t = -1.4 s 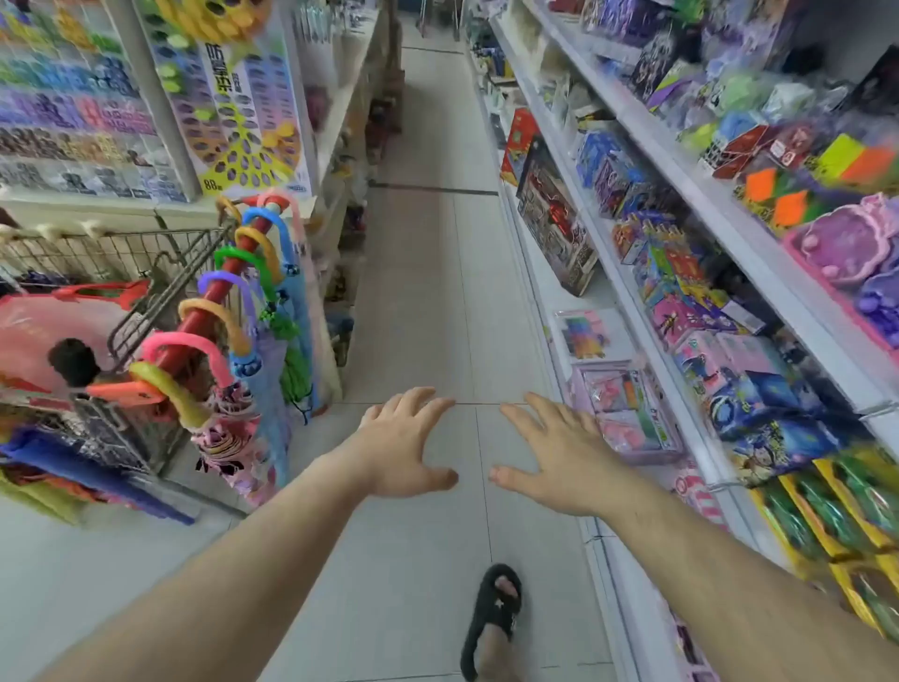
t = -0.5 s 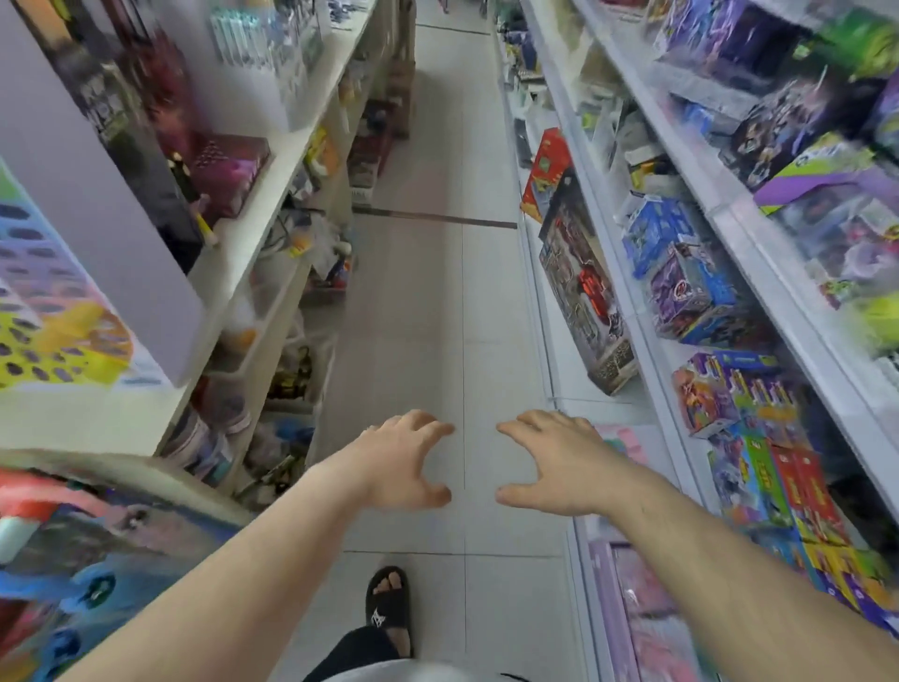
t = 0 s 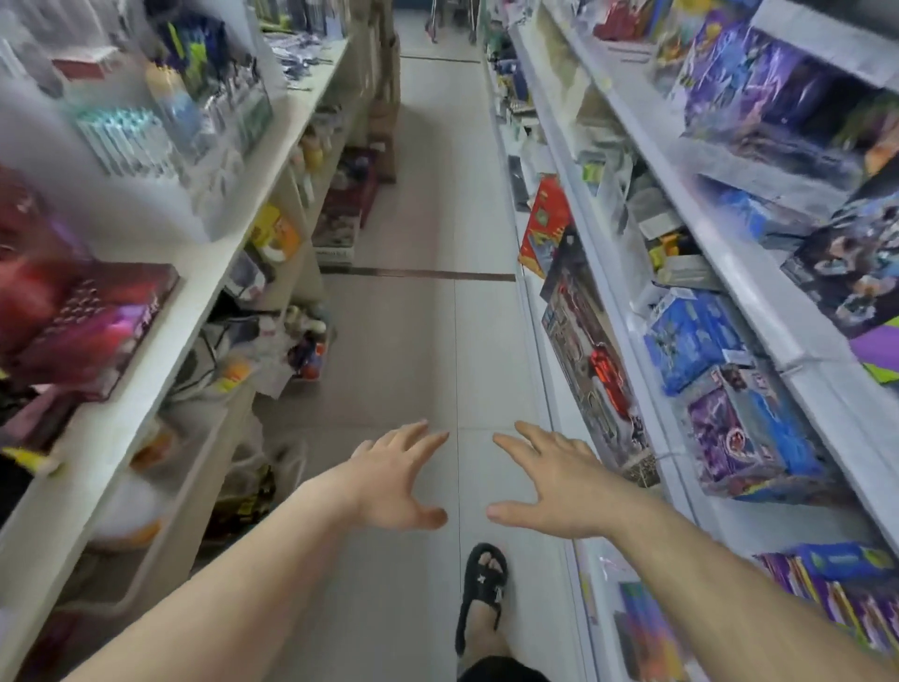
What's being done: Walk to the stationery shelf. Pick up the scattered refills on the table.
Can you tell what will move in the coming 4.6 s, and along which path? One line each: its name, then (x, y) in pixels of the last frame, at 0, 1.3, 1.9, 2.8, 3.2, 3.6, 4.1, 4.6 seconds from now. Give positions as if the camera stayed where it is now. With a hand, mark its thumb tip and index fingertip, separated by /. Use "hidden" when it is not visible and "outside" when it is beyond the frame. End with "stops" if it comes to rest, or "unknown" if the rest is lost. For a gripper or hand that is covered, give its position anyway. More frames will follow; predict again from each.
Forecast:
pile of packaged pen refills: (295, 53) (295, 53) (295, 53) (295, 53) (271, 46) (268, 49) (271, 53) (272, 38)
left hand: (447, 513)/(445, 422) (443, 129)/(437, 115) (383, 73)/(374, 70) (297, 48)/(274, 44) (277, 53)/(245, 52) (270, 62)/(234, 67) (266, 58)/(236, 71) (253, 67)/(234, 86)
right hand: (486, 506)/(494, 426) (456, 119)/(455, 114) (397, 62)/(387, 60) (303, 44)/(280, 42) (285, 46)/(267, 45) (274, 53)/(258, 46) (275, 53)/(262, 42) (278, 56)/(255, 51)

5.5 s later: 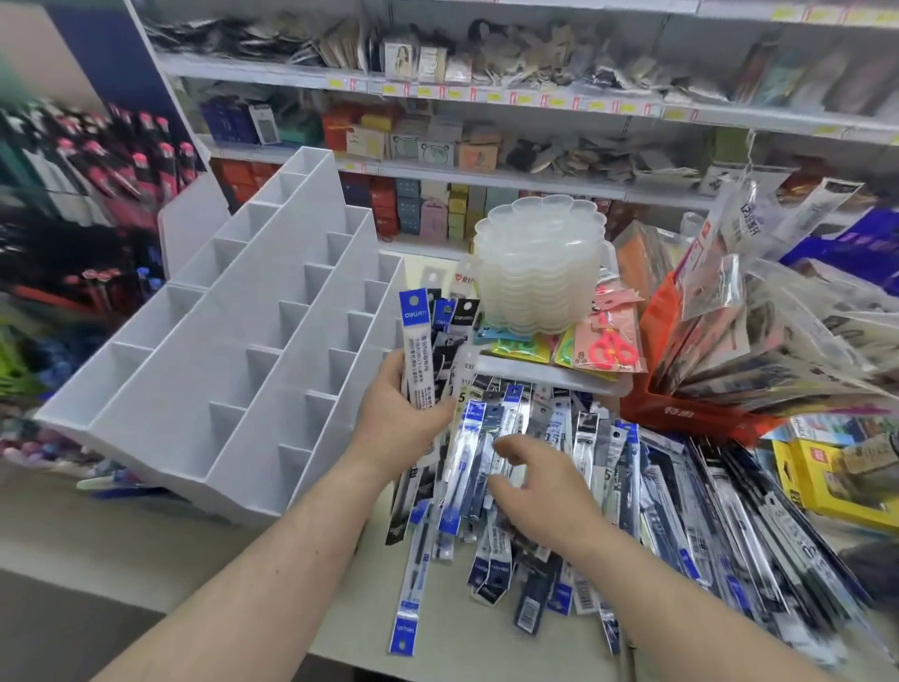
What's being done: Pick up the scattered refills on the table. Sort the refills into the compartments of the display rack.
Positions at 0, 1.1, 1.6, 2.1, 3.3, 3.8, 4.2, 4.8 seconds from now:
bundle of packaged pen refills: (426, 394) (434, 406) (429, 458) (432, 455) (413, 388) (418, 412) (399, 410) (357, 363)
yellowish 0.5 refill packet: hidden hidden hidden hidden hidden hidden (252, 377) (226, 273)
blue refill packet: hidden hidden hidden hidden hidden hidden (422, 404) (385, 356)
left hand: (454, 402)/(436, 366) (458, 426)/(433, 394) (465, 479)/(427, 414) (465, 495)/(432, 424) (451, 415)/(454, 397) (451, 438)/(459, 384) (422, 427)/(440, 390) (382, 374)/(380, 343)
right hand: (490, 471)/(489, 431) (423, 493)/(431, 415) (420, 506)/(423, 436) (419, 513)/(420, 458) (407, 490)/(440, 460) (413, 393)/(452, 396) (437, 382)/(423, 391) (429, 367)/(422, 339)

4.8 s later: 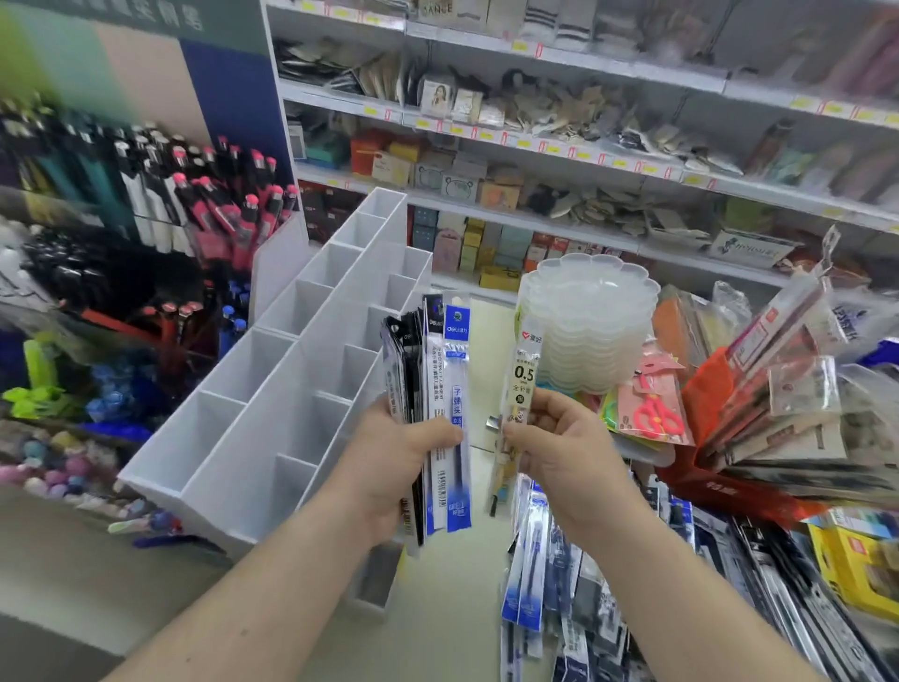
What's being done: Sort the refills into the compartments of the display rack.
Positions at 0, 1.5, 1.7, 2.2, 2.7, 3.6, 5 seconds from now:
bundle of packaged pen refills: (428, 419) (367, 394) (375, 395) (484, 456) (478, 456) (432, 429) (355, 364)
yellowish 0.5 refill packet: (515, 415) (463, 320) stops
blue refill packet: (458, 415) (398, 380) (408, 382) (535, 449) (575, 439) (612, 401) (468, 290)
white 0.5 refill packet: hidden hidden hidden hidden (521, 438) (529, 407) (445, 281)
left hand: (456, 435)/(452, 400) (402, 403)/(389, 364) (410, 407)/(405, 368) (512, 477)/(543, 426) (517, 493)/(518, 433) (488, 460)/(479, 406) (396, 396)/(390, 349)
right hand: (500, 430)/(496, 400) (462, 340)/(449, 333) (479, 337)/(488, 310) (506, 423)/(501, 431) (527, 412)/(524, 414) (527, 411)/(541, 403) (442, 302)/(453, 301)

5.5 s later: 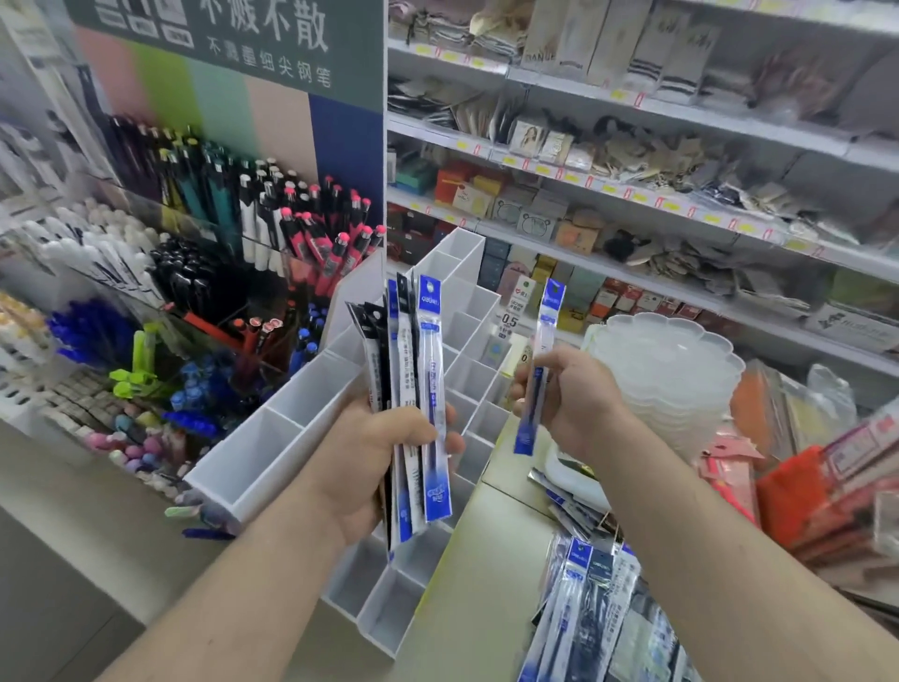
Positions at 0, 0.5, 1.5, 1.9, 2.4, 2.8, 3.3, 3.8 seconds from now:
bundle of packaged pen refills: (407, 408) (405, 408) (412, 418) (456, 425) (435, 384) (425, 380) (426, 381) (438, 394)
blue refill packet: (538, 366) (548, 175) (476, 205) stops
blue refill packet: (433, 397) (430, 396) (445, 447) (489, 422) (566, 329) (534, 168) (484, 191) (480, 198)
left hand: (433, 440)/(456, 404) (427, 438)/(455, 388) (440, 457)/(463, 419) (496, 428)/(495, 411) (477, 409)/(479, 372) (458, 409)/(470, 369) (461, 410)/(473, 370) (464, 425)/(496, 379)
right hand: (535, 365)/(524, 371) (545, 187)/(543, 181) (442, 357)/(451, 391) (487, 404)/(479, 428) (572, 323)/(564, 326) (532, 182)/(525, 188) (482, 212)/(481, 228) (497, 311)/(495, 321)

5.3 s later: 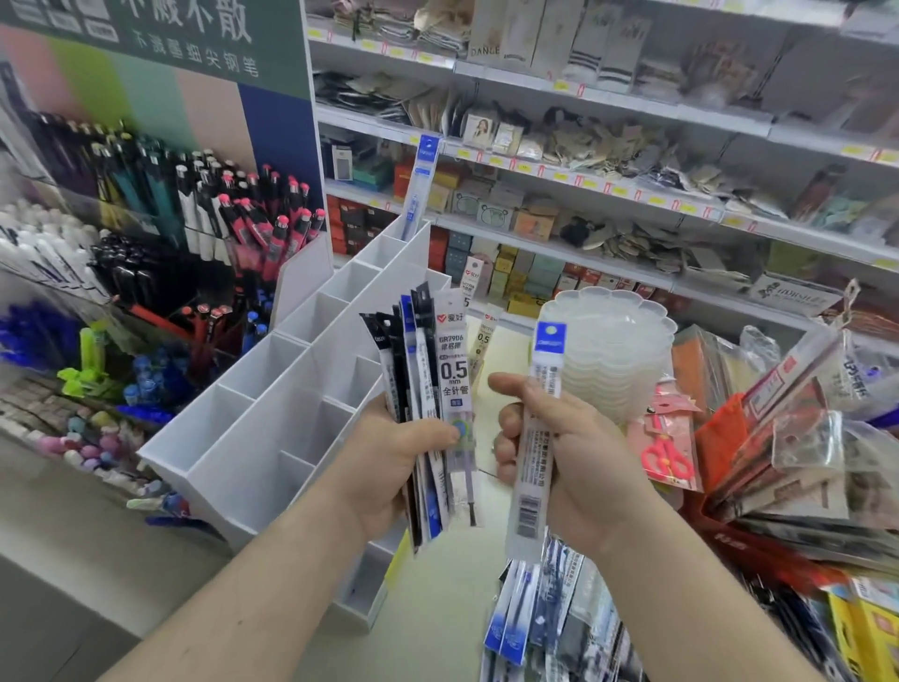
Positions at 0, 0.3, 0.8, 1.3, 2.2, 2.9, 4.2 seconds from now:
bundle of packaged pen refills: (421, 419) (421, 409) (380, 363) (368, 357) (368, 366) (365, 365) (406, 390)
blue refill packet: (537, 439) (524, 405) (548, 369) (528, 283) (474, 280) (438, 156) (426, 186)
white 0.5 refill packet: (457, 401) (462, 394) (498, 342) (493, 268) hidden (460, 285) (460, 285)
left hand: (458, 444)/(472, 405) (459, 433)/(464, 386) (428, 390)/(425, 356) (414, 381)/(411, 350) (403, 378)/(400, 346) (405, 380)/(401, 347) (445, 412)/(453, 385)
right hand: (514, 384)/(482, 386) (476, 377)/(474, 381) (513, 341)/(520, 343) (503, 277)/(501, 281) (477, 240)/(436, 261) (440, 156)/(430, 147) (387, 354)/(419, 364)

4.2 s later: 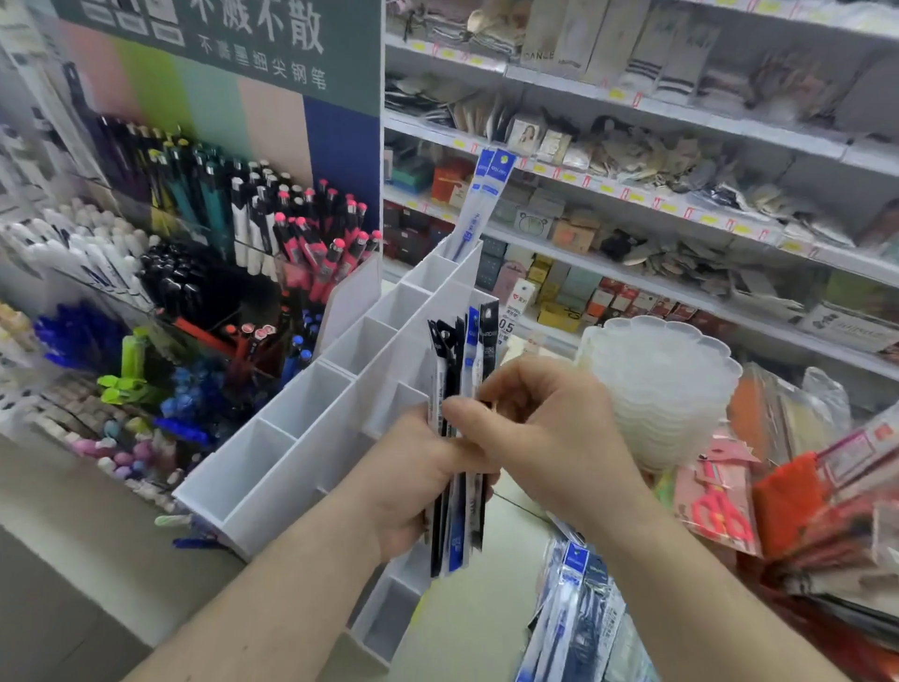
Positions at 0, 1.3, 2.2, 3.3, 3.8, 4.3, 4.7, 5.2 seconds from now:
bundle of packaged pen refills: (458, 436) (494, 483) (501, 513) (489, 494) (477, 519) (450, 518) (293, 444) (244, 446)
blue refill packet: (465, 436) (644, 487) (644, 477) (677, 444) (643, 446) (598, 501) (624, 391) (513, 209)
black refill packet: hidden (548, 475) (609, 507) (618, 508) (552, 505) (532, 508) (563, 358) (476, 225)
black refill packet: hidden hidden (537, 490) (521, 482) (537, 494) (522, 507) (552, 356) (467, 226)
left hand: (502, 469)/(507, 432) (558, 509)/(546, 456) (546, 550)/(574, 480) (539, 521)/(531, 482) (536, 492)/(533, 467) (511, 527)/(504, 496) (383, 430)/(360, 402) (328, 425)/(313, 403)
right hand: (445, 403)/(478, 414) (613, 460)/(629, 454) (552, 465)/(552, 475) (608, 427)/(608, 471) (549, 425)/(588, 462) (527, 472)/(536, 518) (554, 343)/(561, 367) (451, 215)/(459, 245)

